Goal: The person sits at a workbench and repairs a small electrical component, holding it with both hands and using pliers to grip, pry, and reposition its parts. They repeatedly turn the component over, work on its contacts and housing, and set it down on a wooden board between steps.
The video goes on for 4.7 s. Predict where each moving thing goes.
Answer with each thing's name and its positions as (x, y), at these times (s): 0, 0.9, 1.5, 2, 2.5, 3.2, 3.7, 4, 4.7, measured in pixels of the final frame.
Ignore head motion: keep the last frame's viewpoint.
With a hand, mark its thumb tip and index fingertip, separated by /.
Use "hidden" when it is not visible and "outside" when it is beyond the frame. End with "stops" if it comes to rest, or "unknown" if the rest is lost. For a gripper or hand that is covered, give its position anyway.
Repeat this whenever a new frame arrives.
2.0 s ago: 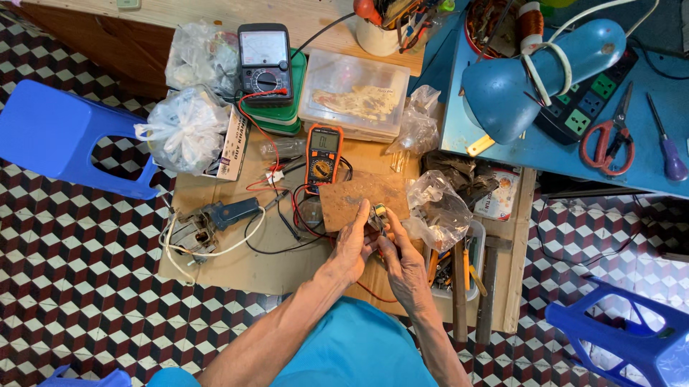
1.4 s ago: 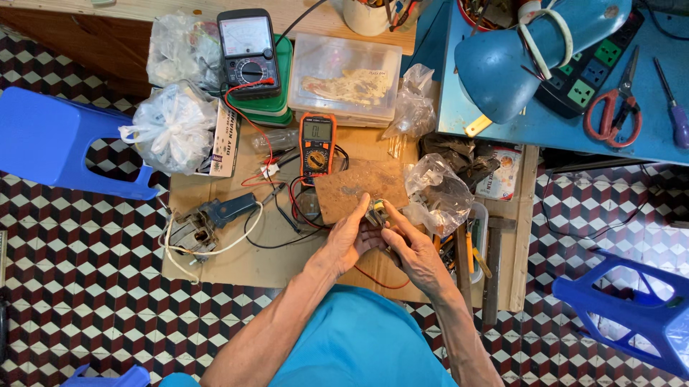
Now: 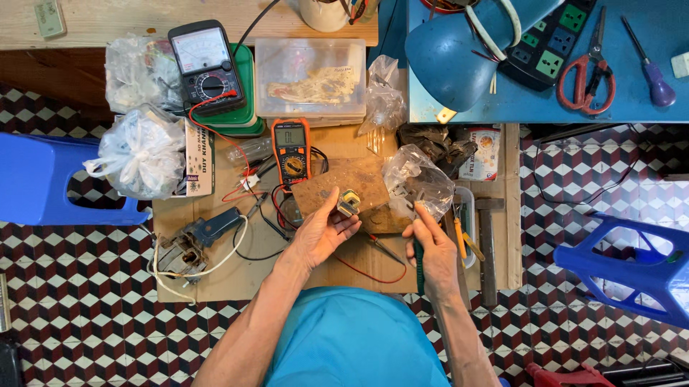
green-handled hand tool: (419, 258) (396, 263) (378, 264) (392, 262) (388, 263) (385, 263) (370, 257) (371, 258) (375, 261)
left hand: (333, 191)/(347, 201) (336, 197)/(351, 187) (338, 203)/(350, 185) (330, 206)/(349, 187) (331, 207)/(349, 189) (324, 198)/(340, 190) (323, 189)/(338, 192) (333, 189)/(346, 196) (337, 190)/(348, 202)
right hand: (418, 226)/(417, 207) (393, 228)/(386, 205) (372, 232)/(362, 208) (392, 226)/(385, 203) (389, 226)/(383, 204) (384, 223)/(377, 203) (361, 227)/(352, 205) (364, 226)/(354, 205) (367, 227)/(359, 206)

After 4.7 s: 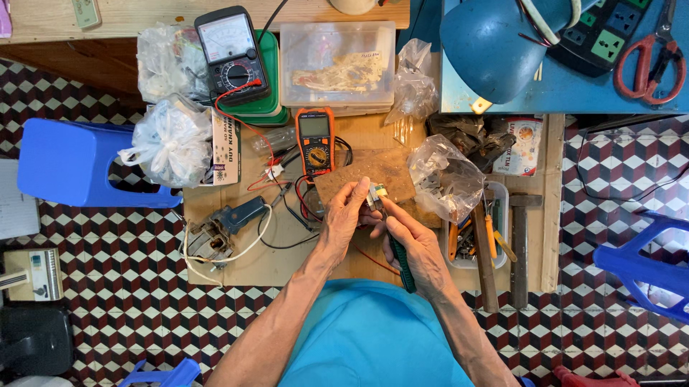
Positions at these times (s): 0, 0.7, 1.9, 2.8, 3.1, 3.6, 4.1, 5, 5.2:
small transformer with yellow tape: (376, 193) (376, 193) (365, 188) (363, 192) stops
green-handled hand tool: (401, 257) (393, 249) (385, 234) stops
left hand: (361, 181)/(373, 194) (363, 182)/(375, 189) (366, 199)/(358, 178) (360, 204)/(359, 183) stops
right hand: (393, 221)/(384, 198) (388, 223)/(381, 199) (372, 219)/(373, 194) (370, 224)/(375, 194) (370, 224)/(375, 193) stops

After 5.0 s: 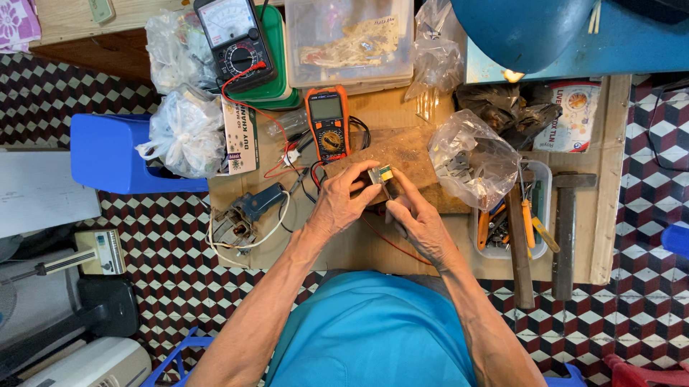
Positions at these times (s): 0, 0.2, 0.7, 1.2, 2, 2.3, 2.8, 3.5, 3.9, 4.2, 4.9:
small transformer with yellow tape: (381, 174) (379, 176) (379, 180) (381, 175) (388, 181) (389, 174) (391, 170) (396, 174) (398, 176) (401, 178) (389, 168)
green-handled hand tool: (402, 221) (403, 223) (405, 218) (407, 215) (421, 213) (418, 212) (418, 224) (416, 228) (419, 231) (427, 241) (418, 232)
left hand: (378, 187)/(377, 163) (377, 189)/(376, 166) (378, 196)/(373, 166) (378, 189)/(374, 162) (385, 188)/(385, 172) (387, 178)/(387, 162) (384, 173)/(387, 155) (392, 184)/(387, 161) (392, 190)/(389, 167) (397, 192)/(390, 168) (385, 183)/(376, 152)
right hand: (390, 207)/(393, 171) (393, 205)/(392, 172) (389, 208)/(395, 173) (387, 206)/(395, 171) (398, 205)/(400, 175) (401, 197)/(401, 167) (404, 200)/(406, 166) (403, 200)/(406, 165) (404, 198)/(407, 167) (408, 192)/(412, 168) (404, 197)/(407, 170)

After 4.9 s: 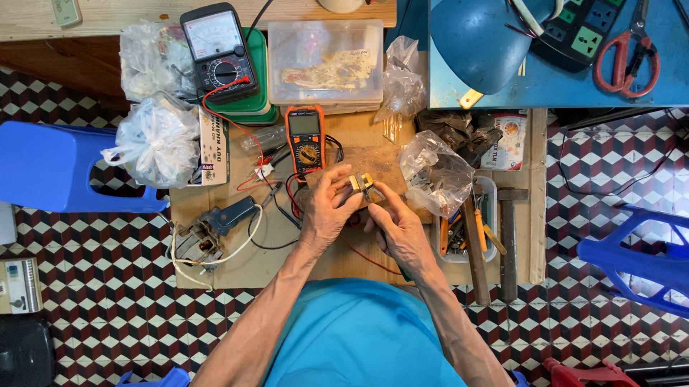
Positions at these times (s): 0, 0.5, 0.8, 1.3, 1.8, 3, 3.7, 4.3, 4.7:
small transformer with yellow tape: (362, 183) (359, 185) (360, 188) (361, 190) (364, 191) (365, 183) (377, 193) (366, 241) (326, 237)
green-handled hand tool: (388, 240) (388, 243) (391, 250) (391, 246) (394, 248) (401, 193) (416, 224) (459, 183) (412, 184)
left hand: (358, 196)/(349, 168) (361, 197)/(351, 173) (362, 201)/(352, 179) (361, 203)/(352, 179) (361, 204)/(354, 181) (367, 198)/(356, 176) (370, 211)/(381, 177) (363, 245)/(359, 225) (313, 242)/(320, 224)
right hand: (376, 208)/(376, 185) (372, 206)/(371, 187) (378, 206)/(373, 189) (372, 207)/(367, 192) (385, 201)/(372, 186) (381, 186)/(384, 179) (385, 205)/(387, 185) (433, 170)/(432, 162) (390, 177)/(395, 172)

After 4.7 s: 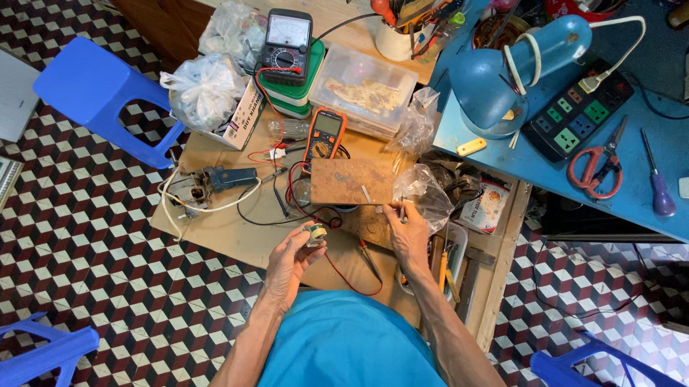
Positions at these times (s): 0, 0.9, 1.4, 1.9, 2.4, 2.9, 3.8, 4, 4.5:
small transformer with yellow tape: (315, 234) (335, 211) (351, 198) (368, 206) (370, 206) (365, 207) (370, 205) (365, 198) (361, 203)
green-handled hand tool: (404, 220) (385, 275) (403, 286) (391, 276) (384, 272) (380, 274) (384, 254) (389, 252) (370, 259)
thin metal strip: (366, 193) (387, 226) hidden hidden hidden hidden hidden hidden hidden
left hand: (303, 232)/(314, 223) (322, 205)/(338, 201) (336, 194)/(352, 186) (358, 209)/(368, 191) (361, 216)/(368, 189) (352, 217)/(363, 190) (365, 219)/(370, 197) (369, 210)/(367, 187) (364, 213)/(359, 193)
right hand: (387, 207)/(393, 207) (393, 227)/(415, 217) (411, 234)/(399, 233) (398, 233)/(394, 209) (393, 227)/(388, 205) (388, 227)/(383, 205) (384, 218)/(382, 205) (395, 212)/(391, 199) (373, 225)/(371, 211)

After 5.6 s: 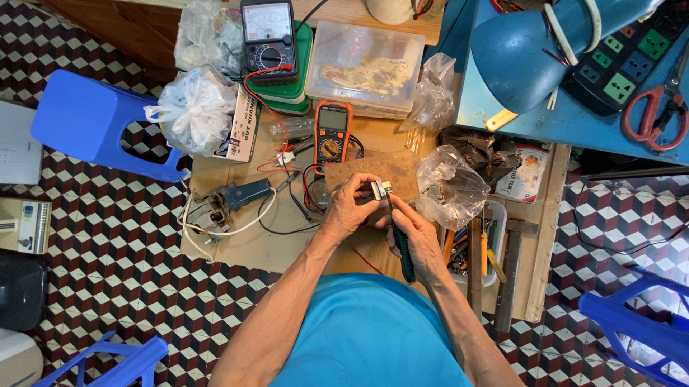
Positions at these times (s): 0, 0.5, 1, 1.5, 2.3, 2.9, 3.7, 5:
small transformer with yellow tape: (381, 189) (382, 190) (381, 190) (380, 189) (378, 193) (383, 198) (383, 203) (381, 209)
left hand: (385, 202)/(376, 181) (383, 202)/(376, 181) (384, 203)/(377, 181) (383, 203)/(375, 179) (379, 205)/(372, 184) (374, 203)/(376, 182) (370, 198)/(383, 188) (367, 196)/(381, 205)
right hand: (399, 212)/(390, 194) (399, 211)/(390, 194) (395, 215)/(389, 197) (394, 212)/(391, 196) (401, 223)/(404, 199) (393, 220)/(398, 190) (392, 231)/(393, 200) (388, 240)/(391, 212)

